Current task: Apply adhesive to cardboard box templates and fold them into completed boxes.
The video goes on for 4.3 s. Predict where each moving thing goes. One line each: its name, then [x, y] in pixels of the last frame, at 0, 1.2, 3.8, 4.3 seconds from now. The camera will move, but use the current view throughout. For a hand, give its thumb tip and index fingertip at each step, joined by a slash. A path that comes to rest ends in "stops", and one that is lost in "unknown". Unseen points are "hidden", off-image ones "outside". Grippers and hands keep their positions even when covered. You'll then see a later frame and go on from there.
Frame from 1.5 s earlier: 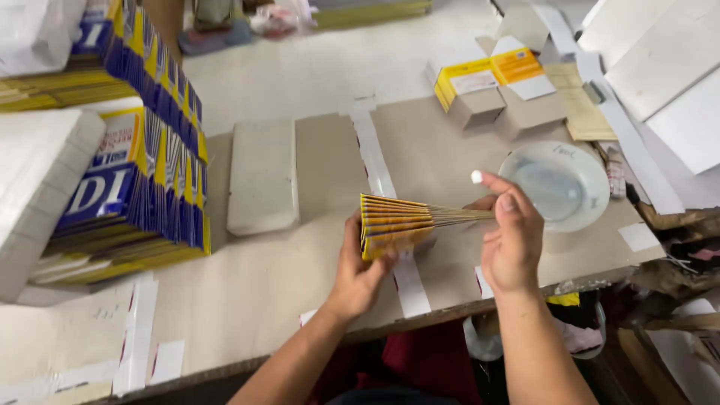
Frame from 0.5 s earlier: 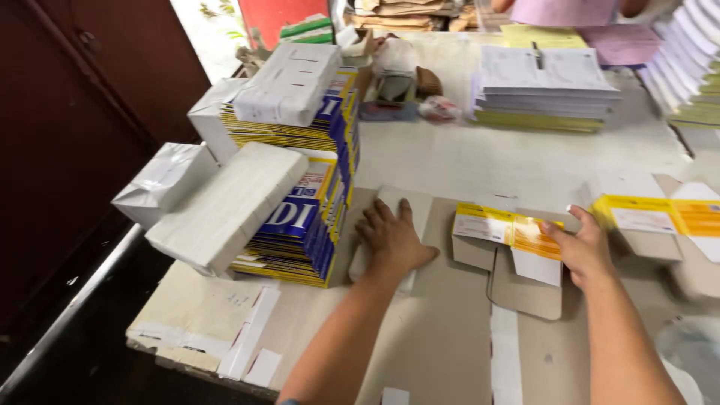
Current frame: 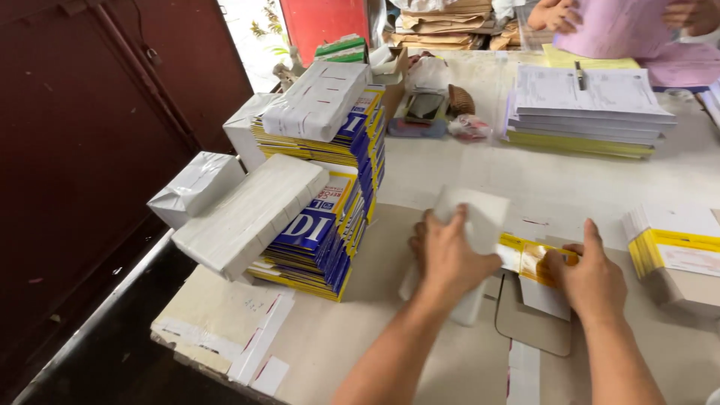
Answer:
grey-white rectangular weight block: [459, 253] [505, 255] stops
bunch of folded yellow boxes: [529, 276] [550, 269] stops
yellow and white box template: [692, 259] [692, 259] [597, 372] outside
left hand: [496, 259]/[458, 209] outside outside/[613, 234] outside
right hand: [551, 254]/[592, 222] [513, 212]/[548, 199] outside outside

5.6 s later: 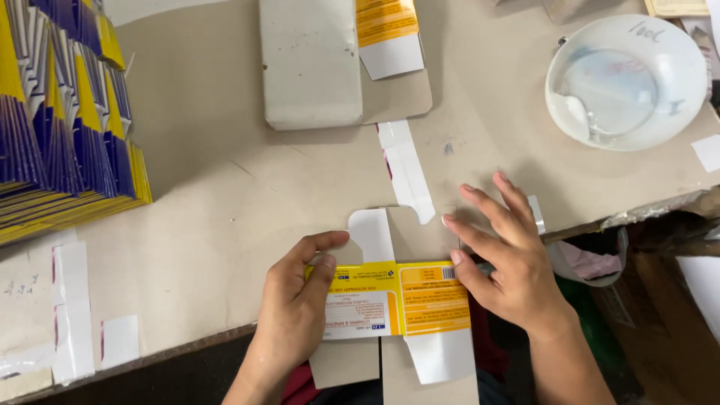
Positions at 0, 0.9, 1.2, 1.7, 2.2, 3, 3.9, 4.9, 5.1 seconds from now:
grey-white rectangular weight block: [311, 51] [311, 51] [311, 51] [311, 51] [311, 51] [293, 46] [306, 61] [299, 50] [299, 50]
yellow and white box template: [396, 301] [393, 296] [416, 295] [422, 317] [431, 297] [438, 5] [373, 49] stops
yellow and white box template: outside outside outside outside outside outside outside [432, 286] [409, 251]
left hand: [327, 258]/[345, 239] [346, 267]/[354, 216] [334, 280]/[335, 226] [360, 332]/[365, 307] [362, 276]/[360, 196] [352, 70]/outside [356, 63]/[289, 27] [353, 257]/[369, 241] [346, 227]/[340, 185]
right hand: [455, 254]/[447, 225] [407, 283]/[386, 245] [466, 273]/[491, 221] [497, 292]/[519, 238] [496, 321]/[553, 228] outside outside [481, 248]/[498, 174] [534, 174]/[575, 115]

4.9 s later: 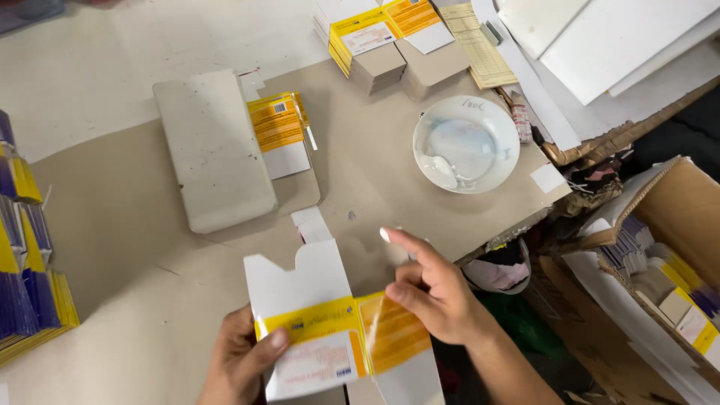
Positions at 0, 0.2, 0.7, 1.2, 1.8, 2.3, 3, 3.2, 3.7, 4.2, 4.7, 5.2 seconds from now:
grey-white rectangular weight block: [215, 151] [215, 151] [215, 151] [215, 151] [215, 151] [215, 151] [215, 151] [215, 151] [215, 151] [198, 152] [212, 157] [235, 167]
yellow and white box template: [351, 335] [329, 310] [324, 307] [324, 305] [329, 306] [330, 322] [345, 341] [354, 329] [358, 325] [347, 167] [259, 137] [276, 144]
left hand: [288, 325]/[302, 306] [276, 300]/[264, 261] [267, 285]/[280, 268] [271, 283]/[282, 267] [275, 284]/[285, 261] [295, 305]/[297, 257] [289, 333]/[309, 291] [296, 334]/[311, 322] [298, 314]/[325, 277] [258, 171]/[182, 140] [259, 169]/[166, 136] [285, 182]/[206, 151]
right hand: [390, 290]/[391, 226] [418, 219]/[431, 173] [421, 192]/[431, 154] [371, 256]/[357, 232] [374, 253]/[360, 233] [342, 301]/[316, 275] [402, 298]/[406, 251] [408, 273]/[419, 227] [415, 285]/[442, 241] [389, 144]/[416, 87] [267, 117]/[299, 69] [408, 71]/[426, 5]

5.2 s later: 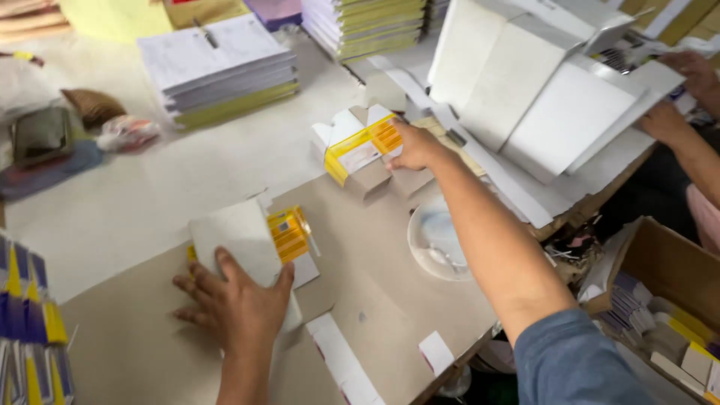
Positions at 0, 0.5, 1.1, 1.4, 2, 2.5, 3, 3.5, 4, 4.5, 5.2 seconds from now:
grey-white rectangular weight block: [245, 268] [249, 269] [223, 280] [223, 280] [223, 280] [223, 280] [223, 280] [223, 280] [223, 280] [217, 271] [230, 269]
yellow and white box template: [371, 149] [375, 149] [342, 326] outside outside outside outside outside outside [338, 268] [280, 253]
left hand: [292, 276]/[219, 256] [287, 270]/[221, 255] [286, 325]/[288, 309] outside outside/[281, 386] outside/[272, 368] outside/[269, 367] [288, 398]/[281, 366] outside/[293, 353] [280, 272]/[187, 248] [281, 273]/[200, 248]
right hand: [391, 167]/[398, 118] [396, 165]/[399, 112] [397, 328]/[404, 249] [393, 379]/[382, 320] [372, 376]/[353, 344] outside/[302, 391] [378, 386]/[385, 324] [393, 384]/[404, 339] [419, 375]/[439, 317] [381, 228]/[396, 184] [357, 161]/[365, 118]

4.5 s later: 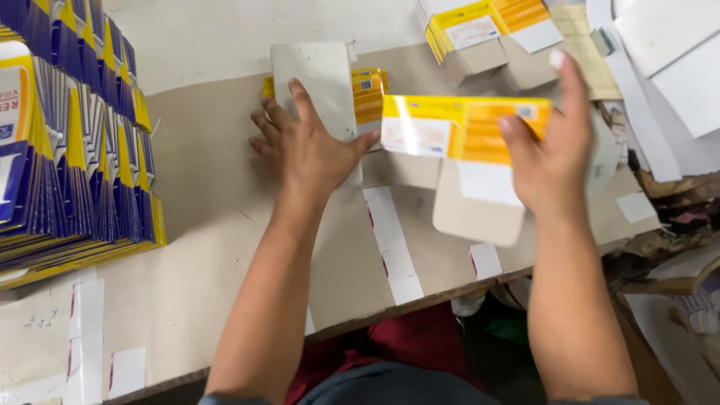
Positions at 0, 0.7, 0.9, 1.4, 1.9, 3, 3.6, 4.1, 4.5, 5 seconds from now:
grey-white rectangular weight block: [316, 115] [327, 120] [329, 123] [324, 119] stops
yellow and white box template: [464, 137] [380, 116] stops
yellow and white box template: [495, 25] [495, 25] [504, 32] [448, 87] [401, 289] [392, 278] [391, 278] [393, 277] [393, 276] [400, 288]
left hand: [372, 140]/[292, 82] [371, 143]/[301, 90] [373, 143]/[301, 91] [393, 128]/[362, 79] [337, 269]/[361, 272] [349, 249]/[343, 221] [340, 243]/[349, 226] [342, 242]/[352, 225] [342, 242]/[351, 226] [359, 263]/[366, 221]
right hand: [505, 122]/[556, 68] [490, 43]/outside [526, 58]/outside [503, 145]/[556, 76] [485, 291]/[473, 220] [522, 207]/[544, 165] [522, 203]/[543, 166] [443, 246]/[431, 216] [441, 244]/[430, 220] [405, 273]/[388, 239]

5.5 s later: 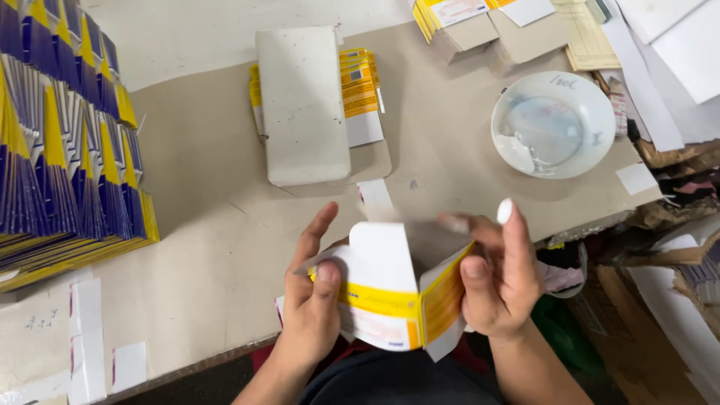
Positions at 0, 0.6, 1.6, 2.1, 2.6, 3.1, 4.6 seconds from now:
yellow and white box template: [405, 295] [400, 278] [437, 105] [367, 105] stops
yellow and white box template: [491, 11] [491, 11] [491, 11] [491, 11] outside [452, 80] [387, 288]
left hand: [336, 266]/[329, 210] [341, 250]/[356, 232] [355, 110]/[264, 53] [352, 102]/[267, 55] [358, 111]/[282, 66] [387, 133]/[338, 61] [332, 252]/[340, 228]
right hand: [464, 258]/[500, 197] [471, 269]/[505, 238] [481, 76]/[523, 21] [396, 48]/outside [526, 25]/outside [511, 131]/[561, 52] [432, 252]/[427, 212]

